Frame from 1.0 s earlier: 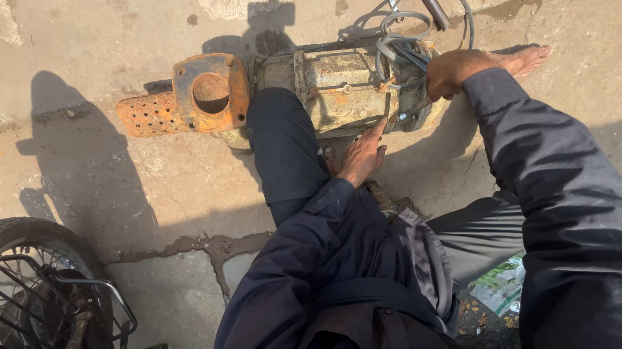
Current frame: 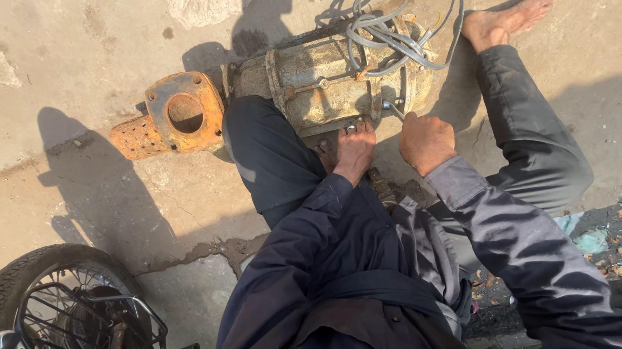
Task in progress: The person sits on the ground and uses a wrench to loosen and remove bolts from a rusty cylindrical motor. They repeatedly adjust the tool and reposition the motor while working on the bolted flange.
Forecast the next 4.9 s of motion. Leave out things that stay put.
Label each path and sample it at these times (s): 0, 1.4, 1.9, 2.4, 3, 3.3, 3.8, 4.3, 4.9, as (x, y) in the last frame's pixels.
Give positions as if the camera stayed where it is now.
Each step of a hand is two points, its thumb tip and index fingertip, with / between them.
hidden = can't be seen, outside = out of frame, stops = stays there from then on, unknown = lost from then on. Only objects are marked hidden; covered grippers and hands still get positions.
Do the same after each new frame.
silver socket wrench: (399, 114) (385, 124) (406, 111) (416, 107) (402, 87) (399, 85) (400, 90) (404, 108) (396, 130)
left hand: (365, 137)/(366, 115) (358, 138)/(353, 115) (362, 127)/(354, 111) (374, 137)/(364, 123) (370, 140)/(360, 109) (369, 137)/(360, 111) (372, 135)/(362, 113) (373, 132)/(366, 111) (369, 136)/(365, 117)
right hand: (410, 132)/(415, 131) (385, 121)/(383, 138) (406, 135)/(412, 119) (430, 115)/(431, 109) (413, 81)/(416, 77) (410, 77)/(410, 76) (414, 87)/(416, 85) (414, 122)/(419, 120) (396, 147)/(400, 141)

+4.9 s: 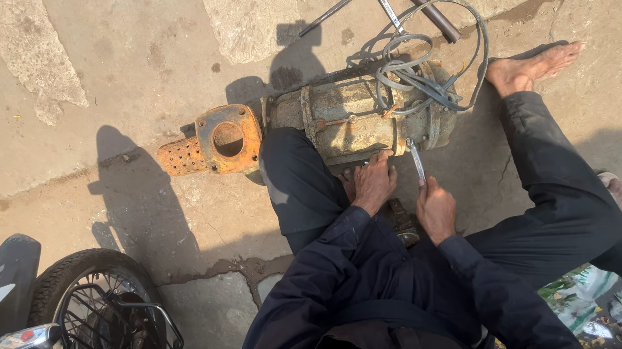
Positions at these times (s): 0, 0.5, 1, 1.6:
silver socket wrench: (419, 166) (426, 164) (428, 132) (410, 150)
left hand: (393, 169)/(389, 152) (405, 161)/(385, 137) (421, 144)/(394, 125) (410, 152)/(389, 124)
right hand: (419, 182)/(423, 177) (437, 176)/(433, 168) (439, 129)/(447, 130) (411, 156)/(410, 149)

